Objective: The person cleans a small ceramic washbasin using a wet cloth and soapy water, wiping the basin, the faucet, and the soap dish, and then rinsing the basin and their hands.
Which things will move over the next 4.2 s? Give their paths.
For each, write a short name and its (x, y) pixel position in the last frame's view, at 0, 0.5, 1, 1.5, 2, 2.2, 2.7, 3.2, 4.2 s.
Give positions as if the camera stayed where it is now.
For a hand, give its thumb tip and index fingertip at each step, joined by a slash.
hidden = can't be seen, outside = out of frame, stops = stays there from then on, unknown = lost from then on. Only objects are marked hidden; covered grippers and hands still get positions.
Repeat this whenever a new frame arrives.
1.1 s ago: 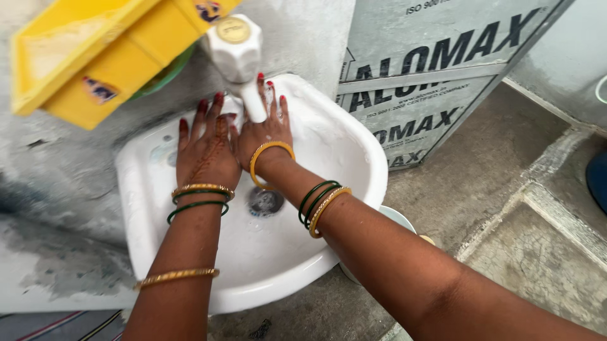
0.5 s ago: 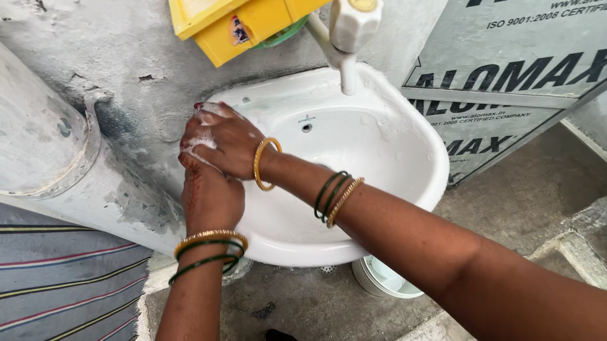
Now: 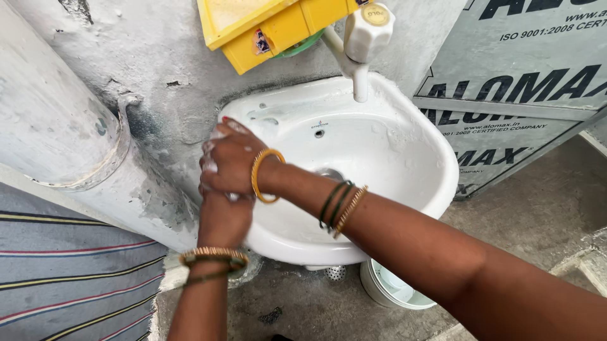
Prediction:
white soapy cloth: (211, 156) (212, 130) (297, 118) (353, 108) (260, 117) (284, 116) (417, 107) (379, 82) (246, 105)
left hand: (253, 188)/(221, 167) (251, 170)/(215, 160) (296, 153)/(281, 110) (345, 123)/(342, 96) (272, 148)/(256, 115) (290, 143)/(276, 110) (383, 129)/(403, 98) (380, 86)/(387, 76) (259, 146)/(248, 109)
right hand: (207, 180)/(210, 169) (205, 141)/(207, 138) (298, 130)/(288, 104) (349, 122)/(358, 91) (275, 147)/(267, 115) (303, 148)/(292, 111) (394, 128)/(407, 107) (383, 94)/(384, 88) (261, 142)/(248, 101)

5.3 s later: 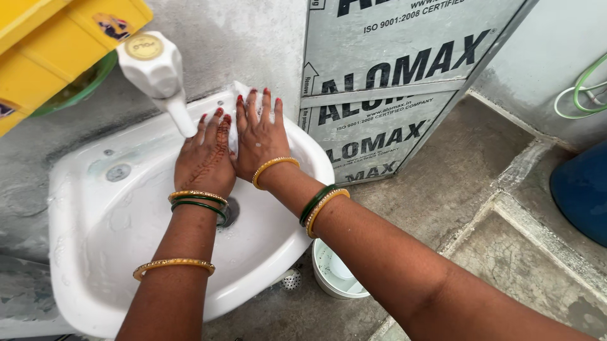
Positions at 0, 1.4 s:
white soapy cloth: (234, 129) (20, 265)
left hand: (227, 153)/(224, 118) (103, 276)/(61, 280)
right hand: (231, 150)/(241, 99) (61, 267)/(30, 264)

